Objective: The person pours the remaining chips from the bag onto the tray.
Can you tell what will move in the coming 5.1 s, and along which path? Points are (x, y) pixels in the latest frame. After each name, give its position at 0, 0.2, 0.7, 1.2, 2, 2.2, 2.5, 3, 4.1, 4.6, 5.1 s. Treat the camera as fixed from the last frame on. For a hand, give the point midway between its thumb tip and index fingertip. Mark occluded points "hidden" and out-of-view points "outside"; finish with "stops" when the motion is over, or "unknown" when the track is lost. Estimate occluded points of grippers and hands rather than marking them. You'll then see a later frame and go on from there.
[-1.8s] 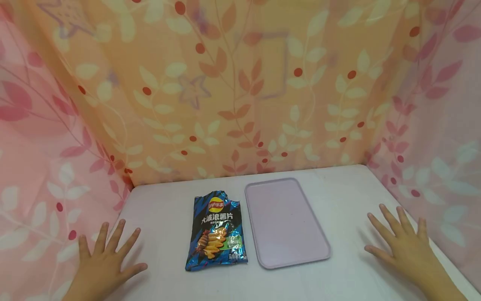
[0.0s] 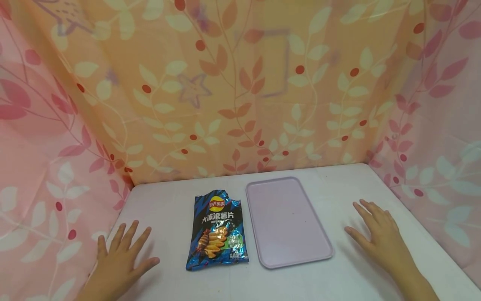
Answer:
left hand: (152, 246) (154, 247) (161, 247) (169, 247) (177, 248) (179, 249) (184, 249) (188, 250) (199, 247) (200, 244) (199, 248)
right hand: (351, 219) (349, 218) (342, 215) (335, 216) (330, 220) (328, 221) (326, 223) (324, 225) (321, 231) (322, 232) (319, 222)

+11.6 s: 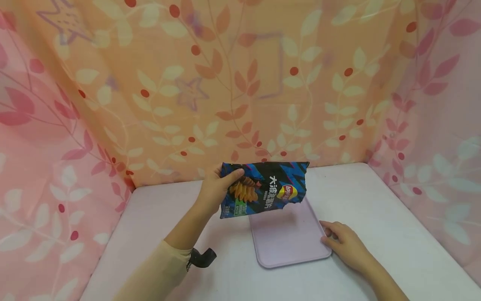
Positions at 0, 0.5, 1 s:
right hand: (320, 232) (324, 236) (321, 244)

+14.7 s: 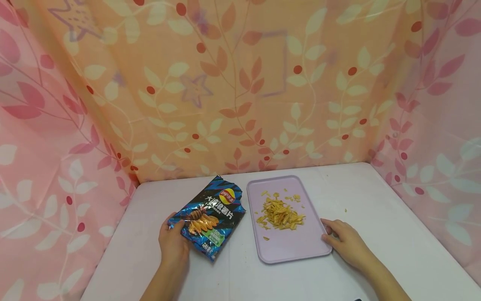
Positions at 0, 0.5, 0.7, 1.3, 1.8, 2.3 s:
blue Lay's chip bag: (210, 216) (209, 221) (208, 223) (208, 227) (214, 226) hidden
left hand: (175, 217) (174, 229) (174, 235) (177, 247) (185, 249) unknown

